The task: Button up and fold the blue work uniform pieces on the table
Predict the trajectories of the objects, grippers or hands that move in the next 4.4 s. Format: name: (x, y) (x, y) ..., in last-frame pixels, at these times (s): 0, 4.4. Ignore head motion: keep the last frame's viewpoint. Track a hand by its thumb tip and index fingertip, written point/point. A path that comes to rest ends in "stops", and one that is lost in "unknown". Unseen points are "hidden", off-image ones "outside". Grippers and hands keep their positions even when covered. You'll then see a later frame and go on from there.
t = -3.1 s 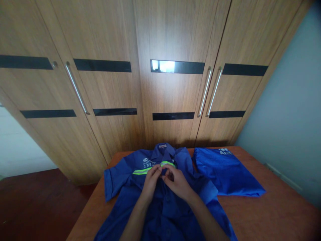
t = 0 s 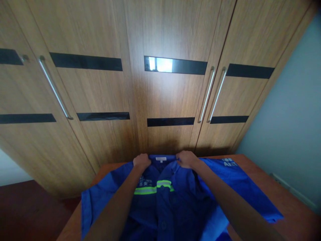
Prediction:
blue work shirt with reflective stripe: (161, 211) (153, 204)
left hand: (151, 160)/(148, 158) (103, 179)/(98, 182)
right hand: (178, 161)/(177, 160) (207, 162)/(206, 164)

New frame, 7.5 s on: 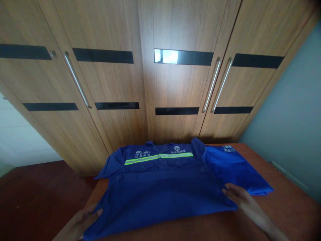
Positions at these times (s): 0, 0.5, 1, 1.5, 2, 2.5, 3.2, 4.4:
blue work shirt with reflective stripe: (160, 183) (159, 191) (159, 190) (159, 190) (159, 189) (160, 187) (160, 186) (157, 188)
right hand: (222, 191)/(227, 197) (211, 183)/(213, 187) (210, 177)/(210, 180) (212, 174)/(211, 175) (209, 174)/(209, 173) (173, 216)/(169, 193) (201, 178)/(199, 169) (211, 156)/(211, 160)

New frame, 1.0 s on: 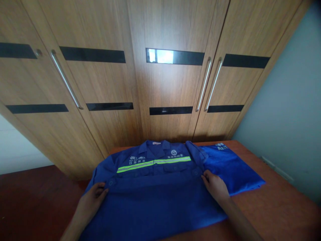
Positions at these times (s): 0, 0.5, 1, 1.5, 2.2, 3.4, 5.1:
blue work shirt with reflective stripe: (154, 190) (154, 190) (154, 189) (154, 188) (155, 186) (152, 188) (146, 193)
right hand: (204, 175)/(204, 178) (206, 172)/(205, 172) (203, 172)/(203, 171) (168, 215)/(163, 193) (196, 176)/(194, 168) (205, 154)/(205, 158) (185, 178)/(181, 175)

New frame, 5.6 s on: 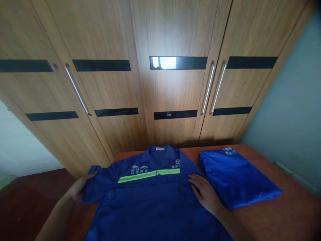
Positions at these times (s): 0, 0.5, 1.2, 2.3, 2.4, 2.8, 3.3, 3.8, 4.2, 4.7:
blue work shirt with reflective stripe: (153, 197) (154, 196) (156, 197) (159, 196) (159, 193) (158, 192) (159, 211) (160, 217) stops
right hand: (194, 186)/(187, 181) (194, 187)/(187, 181) (183, 169)/(180, 161) (182, 153)/(183, 152) (182, 153)/(182, 152) (180, 152)/(180, 151) (203, 187)/(197, 188) (215, 209)/(199, 205) (196, 229)/(182, 225) (194, 230)/(185, 227)

